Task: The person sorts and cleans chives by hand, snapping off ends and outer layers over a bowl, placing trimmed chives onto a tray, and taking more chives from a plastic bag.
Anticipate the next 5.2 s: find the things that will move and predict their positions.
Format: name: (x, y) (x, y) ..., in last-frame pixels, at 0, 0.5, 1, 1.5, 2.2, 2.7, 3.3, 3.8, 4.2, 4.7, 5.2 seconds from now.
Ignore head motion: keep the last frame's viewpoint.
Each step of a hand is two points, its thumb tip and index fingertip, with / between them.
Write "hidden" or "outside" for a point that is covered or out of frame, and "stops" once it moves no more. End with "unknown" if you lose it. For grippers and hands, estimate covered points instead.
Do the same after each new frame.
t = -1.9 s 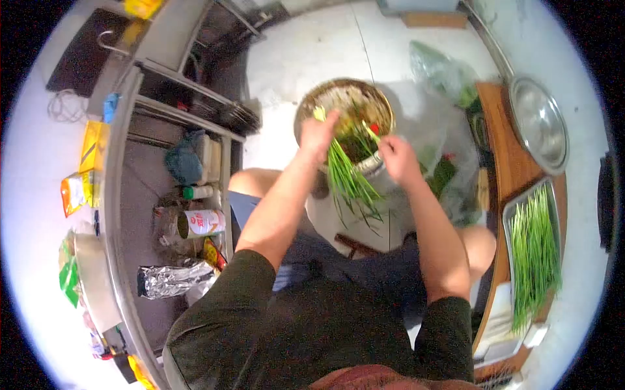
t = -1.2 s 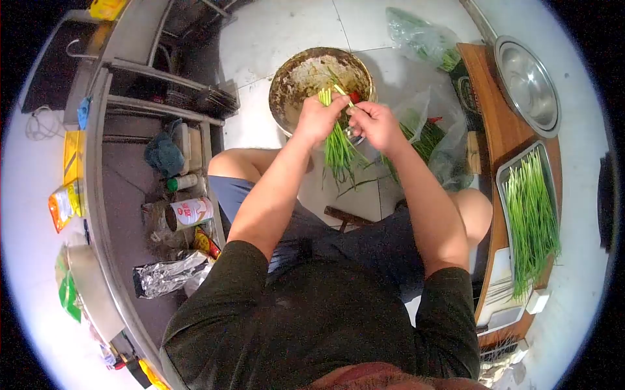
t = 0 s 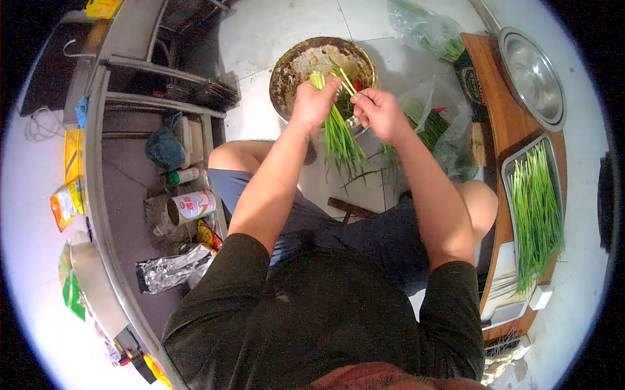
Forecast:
small bunch of chives: (337, 132) (332, 134) (340, 133) (336, 137) (332, 140) (343, 143) (342, 133) (341, 128) (330, 124) (326, 113) (343, 102)
few chive stalks: (362, 105) (364, 103) (364, 104) (363, 107) (367, 106) (366, 106) (370, 106) (368, 113) (361, 119) (354, 112) hidden
left hand: (335, 80)/(337, 88) (331, 81)/(333, 87) (335, 84)/(340, 82) (335, 85)/(335, 88) (329, 86)/(329, 92) (355, 96)/(352, 98) (313, 72)/(320, 86) (337, 78)/(342, 84) (321, 65)/(331, 72) (315, 54)/(325, 61) (333, 54)/(342, 59)
right hand: (355, 97)/(355, 107) (358, 96)/(356, 103) (356, 99)/(355, 105) (354, 100)/(356, 109) (358, 100)/(359, 104) (359, 101)/(365, 99) (361, 101)/(366, 96) (351, 106)/(353, 98) (351, 100)/(344, 100) (354, 97)/(345, 97) (337, 115)/(346, 87)

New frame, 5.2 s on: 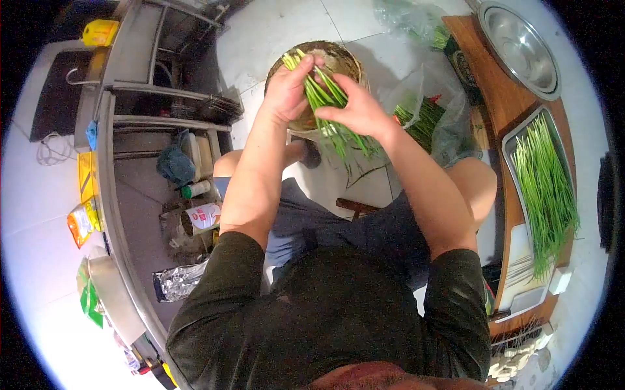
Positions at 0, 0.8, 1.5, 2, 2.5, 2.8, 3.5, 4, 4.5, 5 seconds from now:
small bunch of chives: (324, 99) (353, 115) (597, 177) (540, 185) (537, 180) (533, 179) (533, 177) (534, 171) hidden hidden
left hand: (306, 57)/(317, 60) (289, 51)/(291, 46) (313, 87)/(309, 91) (301, 94)/(301, 89) (310, 99)/(309, 94) (314, 99)/(313, 95) (318, 100)/(316, 95) (313, 85)/(306, 86) (328, 87)/(326, 79) (333, 86)/(334, 78)
right hand: (319, 112)/(326, 86) (340, 107)/(332, 103) (594, 172)/(596, 171) (531, 188)/(536, 182) (522, 183)/(535, 174) (520, 180)/(532, 167) (521, 176)/(529, 170) (519, 166)/(534, 148) (411, 76)/(427, 82) (374, 137)/(376, 137)

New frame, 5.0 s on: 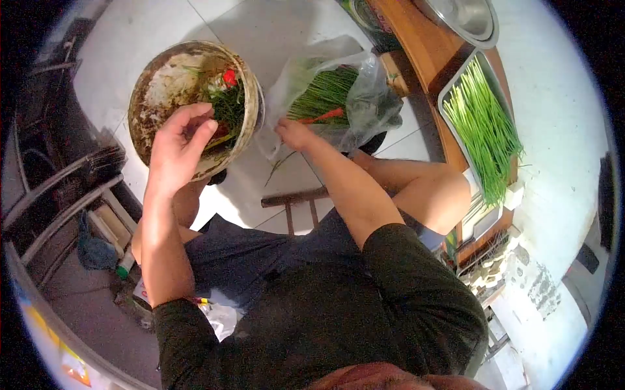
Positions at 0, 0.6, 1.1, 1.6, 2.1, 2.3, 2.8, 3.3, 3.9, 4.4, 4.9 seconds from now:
single chive stalk: (280, 163) (280, 163) (316, 143) (291, 129) (238, 175) (209, 124) (244, 60) (282, 0) (165, 36) hidden hidden
left hand: (212, 123)/(209, 106) (205, 120)/(202, 104) (208, 124)/(208, 106) (249, 149)/(251, 135) (193, 130)/(185, 110) (138, 104)/(143, 91) (112, 102)/(112, 93) (177, 118)/(192, 96) (160, 107)/(170, 112) (113, 136)/(112, 133) (123, 127)/(123, 122)
right hand: (277, 130)/(279, 128) (306, 148)/(309, 144) (307, 144)/(308, 150) (268, 140)/(278, 145) (215, 115)/(207, 112) (222, 64)/(209, 60) outside outside outside (284, 79)/(290, 81) (292, 148)/(291, 152)

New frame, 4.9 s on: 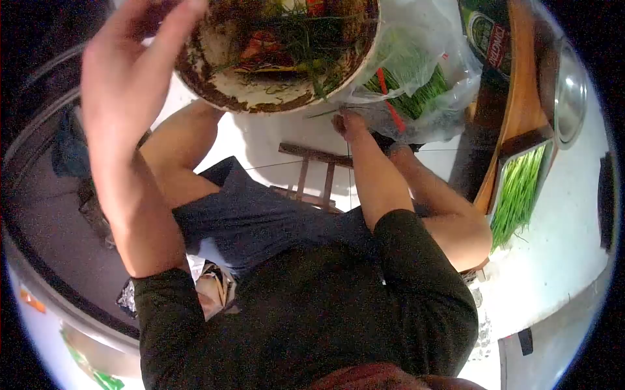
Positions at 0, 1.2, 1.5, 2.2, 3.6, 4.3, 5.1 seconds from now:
clear plastic bag of chives: (410, 83) (420, 82) (425, 98) (420, 92) (442, 103) stops
left hand: (184, 2)/outside outside (411, 126)/(419, 97) (406, 62)/(406, 51) (413, 61)/(414, 55) (414, 64)/(414, 59) (416, 53)/(413, 48)
right hand: (340, 107)/(337, 110) (408, 85)/(403, 73) (362, 105)/(356, 85) (375, 101)/(374, 100) (368, 92)/(368, 82) stops

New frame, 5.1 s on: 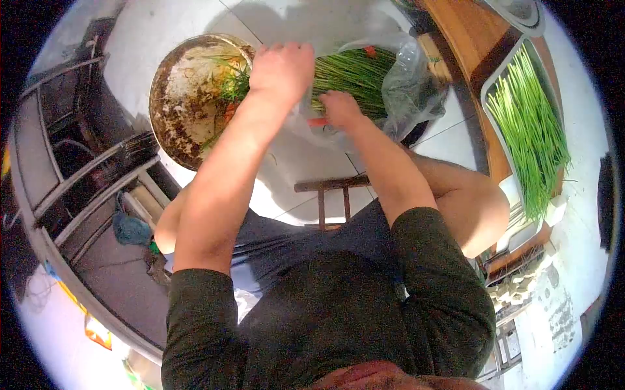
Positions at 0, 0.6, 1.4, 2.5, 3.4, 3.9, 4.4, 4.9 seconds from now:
clear plastic bag of chives: (363, 83) (361, 82) (358, 80) (351, 82) (355, 84) (370, 83) (353, 78) (364, 100)
thick bunch of chives: hidden (349, 108) (353, 102) (357, 100) (364, 102) (372, 97) (463, 82) (238, 181)
left hand: (299, 62)/(298, 59) (302, 61)/(302, 58) (307, 62)/(308, 57) (309, 64)/(312, 55) (339, 106)/(341, 96) (350, 119)/(354, 105) (354, 127)/(355, 107) (273, 208)/(246, 158)
right hand: (325, 109)/(323, 102) (330, 118)/(328, 106) (332, 104)/(335, 95) (329, 108)/(330, 94) (349, 107)/(354, 100) (365, 101)/(366, 97) unknown

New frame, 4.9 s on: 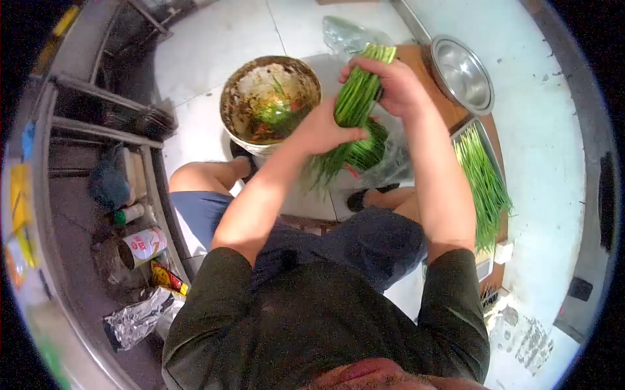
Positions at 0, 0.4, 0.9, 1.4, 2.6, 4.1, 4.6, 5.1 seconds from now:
thick bunch of chives: (355, 105) (315, 124) (331, 121) (328, 121) (322, 107) stops
left hand: (361, 127)/(351, 106) (332, 123)/(329, 116) (312, 101)/(314, 114) (302, 79)/(303, 81) (279, 62)/(286, 69) (291, 83)/(293, 78) (289, 83)/(290, 78) (266, 70)/(264, 63)
right hand: (361, 60)/(350, 64) (319, 89)/(304, 88) (328, 95)/(321, 94) (314, 103)/(303, 95) (308, 89)/(308, 84) (306, 91)/(305, 84) (307, 88)/(307, 84) (309, 86)/(307, 83)

